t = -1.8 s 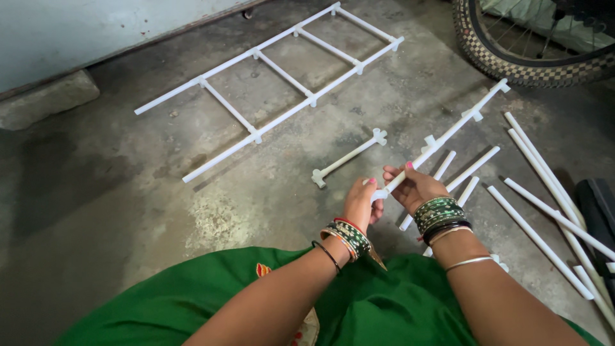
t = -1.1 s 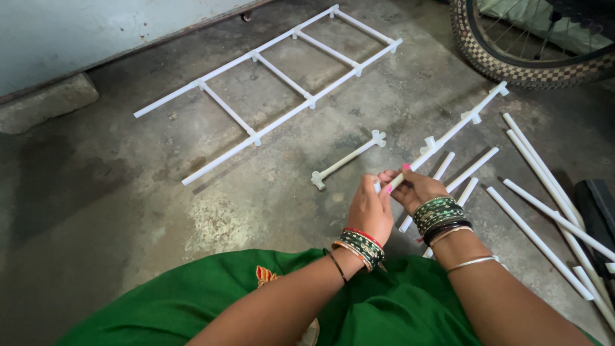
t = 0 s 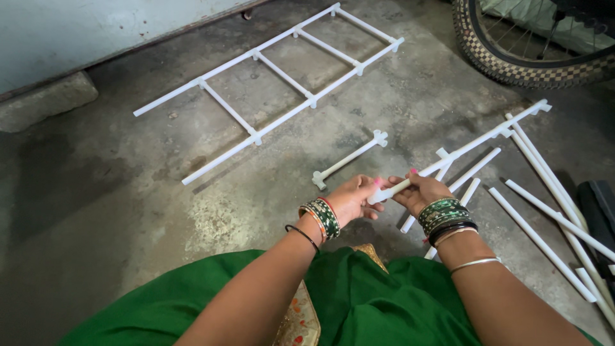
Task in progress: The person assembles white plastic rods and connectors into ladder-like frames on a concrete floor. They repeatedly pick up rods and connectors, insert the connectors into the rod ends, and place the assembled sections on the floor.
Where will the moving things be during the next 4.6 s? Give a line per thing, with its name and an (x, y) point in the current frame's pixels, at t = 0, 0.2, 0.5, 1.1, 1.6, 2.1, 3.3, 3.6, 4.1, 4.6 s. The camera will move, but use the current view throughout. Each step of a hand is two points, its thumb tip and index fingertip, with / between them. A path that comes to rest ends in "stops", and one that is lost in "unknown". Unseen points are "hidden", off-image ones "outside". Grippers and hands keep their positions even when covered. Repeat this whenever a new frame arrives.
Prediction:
long white rod assembly with connectors: (469, 147) (471, 149) (499, 155) (483, 156) (482, 156) (482, 158) (490, 162) (488, 162) (485, 169) (496, 178)
white plastic connector: (377, 196) (374, 192) (365, 198) (384, 199) hidden hidden (384, 199) (379, 199) (371, 197) (382, 212)
left hand: (376, 179)/(377, 186) (385, 191)/(383, 191) (365, 185)/(363, 195) (389, 204)/(382, 199) (392, 192)/(384, 190) (393, 193)/(391, 199) (391, 204)/(382, 192) (387, 211)/(385, 194) (385, 205)/(376, 199) (398, 218)/(392, 212)
right hand: (413, 173)/(407, 174) (413, 174)/(405, 177) (429, 176)/(426, 177) (420, 178)/(415, 178) (418, 175)/(412, 176) (417, 181)/(413, 182) (419, 184)/(415, 183) (418, 185)/(412, 185) (429, 181)/(417, 183) (460, 180)/(445, 185)

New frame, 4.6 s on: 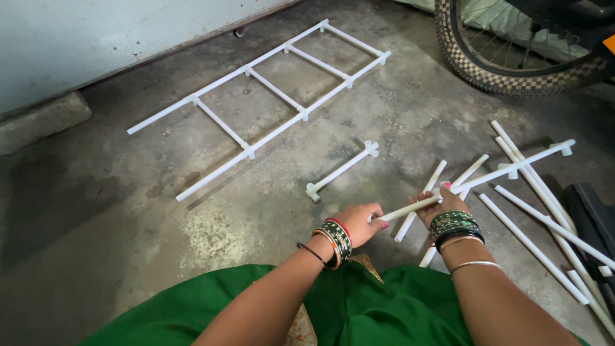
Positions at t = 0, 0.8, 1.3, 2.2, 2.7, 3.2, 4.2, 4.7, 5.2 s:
long white rod assembly with connectors: (478, 182) (454, 191) (443, 197) (445, 202) (446, 199) (436, 202) (428, 203) (453, 192) (482, 173)
white plastic connector: (371, 219) (319, 207) (290, 200) (288, 226) (292, 232) (287, 241) (283, 248) (306, 215) (329, 182)
left hand: (387, 224)/(380, 219) (351, 225)/(354, 215) (366, 203)/(360, 202) (373, 216)/(369, 230) (375, 217)/(374, 231) (386, 208)/(372, 223) (393, 217)/(368, 221) (343, 207)/(339, 196) (341, 185)/(340, 180)
right hand: (445, 184)/(432, 190) (496, 179)/(476, 185) (504, 198)/(486, 193) (528, 176)/(481, 173) (507, 178)/(488, 170) (496, 183)/(477, 176) (487, 173)/(466, 179) (518, 182)/(501, 181) (485, 169)/(466, 170)

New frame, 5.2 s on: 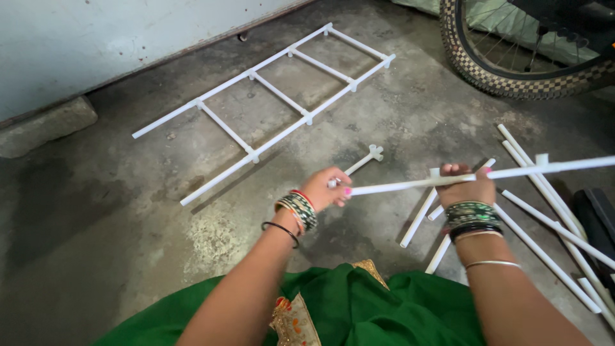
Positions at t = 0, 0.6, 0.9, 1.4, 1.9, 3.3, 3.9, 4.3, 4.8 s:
long white rod assembly with connectors: (490, 176) (509, 177) (510, 176) (463, 171) (413, 161) (402, 166) stops
white plastic connector: (334, 185) hidden hidden hidden hidden (316, 251) stops
short white rod: (425, 207) (425, 207) (425, 207) (425, 207) (425, 207) (425, 207) (475, 205) (455, 215) (455, 215)
short white rod: (462, 188) (462, 188) (462, 188) (462, 188) (462, 188) (462, 188) (496, 191) (473, 193) (473, 193)
short white rod: (441, 250) (441, 250) (441, 250) (441, 250) (441, 250) (441, 250) (506, 225) (499, 239) (499, 239)
short white rod: (546, 258) (546, 258) (546, 258) (546, 258) (546, 258) (546, 258) (546, 258) (567, 269) (577, 269)
short white rod: (561, 231) (561, 231) (561, 231) (561, 231) (561, 231) (561, 231) (563, 230) (577, 241) (549, 256)
short white rod: (599, 304) (599, 304) (599, 304) (599, 304) (599, 304) (599, 304) (599, 304) (599, 304) outside
short white rod: hidden hidden hidden hidden hidden hidden hidden (591, 283) (606, 295)
left hand: (346, 188)/(345, 182) (368, 193)/(357, 207) (366, 199)/(358, 218) (385, 225)/(375, 214) (361, 215)/(352, 212) (394, 206)/(400, 195) (459, 256)/(475, 233) (526, 282)/(538, 258) (571, 338)/outside
right hand: (493, 172)/(473, 173) (509, 174)/(491, 178) (504, 176)/(490, 180) (453, 168)/(444, 168) (419, 172)/(408, 172) (432, 182)/(424, 185) (573, 277)/(597, 264) outside outside

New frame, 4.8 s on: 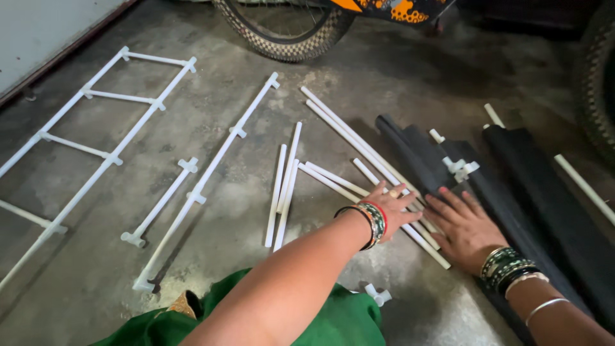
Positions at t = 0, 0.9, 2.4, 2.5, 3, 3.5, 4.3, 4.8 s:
short white rod: (586, 189) (586, 189) (586, 189) (586, 189) (564, 176) (568, 179) (462, 144) (245, 189)
short white rod: (341, 191) (294, 163) (258, 146) stops
short white rod: (346, 185) (304, 164) (265, 161) stops
long white rod: (363, 147) (351, 136) (288, 122) stops
long white rod: (365, 158) (326, 157) (276, 121) stops
short white rod: (423, 243) (353, 244) (284, 186) stops
short white rod: (389, 195) (329, 183) (283, 160) stops
short white rod: hidden hidden (296, 251) (294, 248) (288, 231) stops
white plastic connector: (379, 295) (379, 295) (336, 228) stops
left hand: (386, 239)/(418, 215) (324, 208)/(354, 204) (336, 219)/(350, 212) (376, 209)/(392, 198) (481, 211)/(514, 183) (458, 204)/(487, 185) (371, 194)/(385, 162) (285, 177)/(269, 155)
right hand: (434, 235)/(421, 206) (370, 213)/(375, 183) (369, 199)/(378, 179) (416, 187)/(428, 166) (545, 211)/(580, 192) (551, 219)/(562, 203) (438, 173)/(450, 162) (323, 227)/(318, 209)

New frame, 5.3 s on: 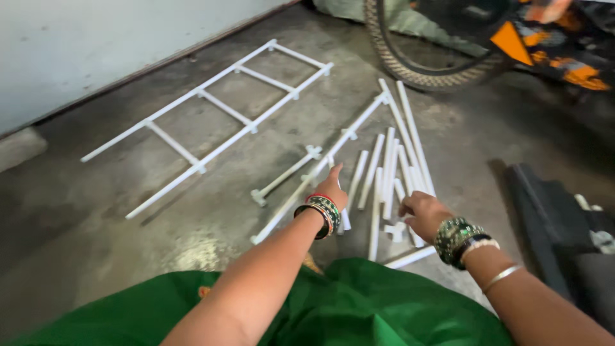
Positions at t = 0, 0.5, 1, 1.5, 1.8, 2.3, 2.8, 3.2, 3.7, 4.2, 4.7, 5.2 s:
short white rod with two end connectors: (286, 175) (286, 175) (285, 155) (398, 156) (413, 172) (418, 166) (406, 153) (398, 143) (430, 145) (461, 138) (464, 161) (461, 145)
short white rod: (338, 192) (254, 182) (260, 166) (303, 161) (318, 178) (330, 183) (324, 180) (329, 187) (344, 189) (370, 187) (374, 176) (367, 160)
white plastic connector: (508, 278) (508, 278) (508, 278) (508, 278) (508, 278) (508, 278) (508, 278) (508, 278) (508, 278) (394, 224) (309, 183) (308, 168)
left hand: (342, 194)/(338, 162) (266, 190)/(261, 184) (277, 176)/(270, 174) (319, 170)/(317, 156) (327, 184)/(336, 167) (332, 195)/(345, 177) (328, 194)/(337, 185) (341, 189)/(351, 191) (315, 184)/(322, 184) (323, 218)/(328, 214) (317, 172)/(326, 168) (327, 167)/(331, 161)
right hand: (408, 220)/(404, 215) (335, 203)/(331, 200) (314, 179)/(315, 174) (389, 152)/(388, 148) (401, 166)/(399, 164) (418, 157)/(415, 160) (408, 144)/(402, 153) (403, 135)/(395, 145) (400, 151)/(394, 157) (429, 147)/(421, 156) (439, 159)/(424, 162) (412, 146)/(409, 147)

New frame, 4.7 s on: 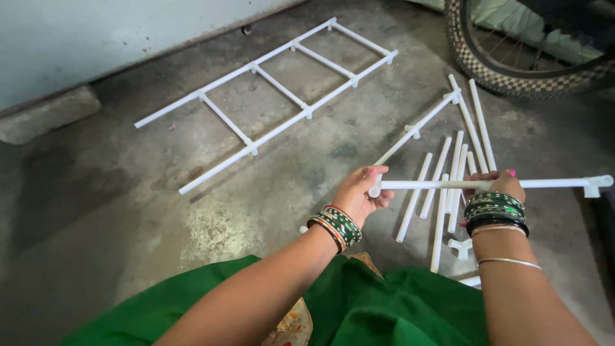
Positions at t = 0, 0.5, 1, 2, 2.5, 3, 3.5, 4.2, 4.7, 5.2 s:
short white rod with two end connectors: (551, 183) (561, 164) (573, 160) (526, 171) (536, 154) (548, 119) (545, 132) (540, 131) (545, 126) (497, 125)
short white rod: (434, 185) (438, 167) (454, 166) (438, 170) (432, 177) (431, 161) (436, 165) (434, 170) (437, 172) (434, 179)
white plastic connector: (375, 187) (379, 170) (387, 178) (395, 171) (385, 183) (376, 174) (382, 178) (380, 180) (382, 185) (399, 197)
left hand: (376, 174)/(384, 170) (391, 170)/(394, 163) (381, 169)/(395, 173) (391, 161)/(386, 168) (384, 172)/(391, 188) (371, 168)/(378, 173) (392, 158)/(396, 171) (393, 174)/(396, 176) (396, 182)/(399, 181) (411, 197)/(407, 190)
right hand: (512, 174)/(492, 175) (489, 157)/(483, 157) (505, 155)/(500, 154) (470, 161)/(476, 160) (471, 159)/(472, 160) (479, 150)/(478, 136) (481, 152)/(481, 146) (476, 155)/(475, 149) (477, 155)/(478, 149) (437, 167)/(430, 163)

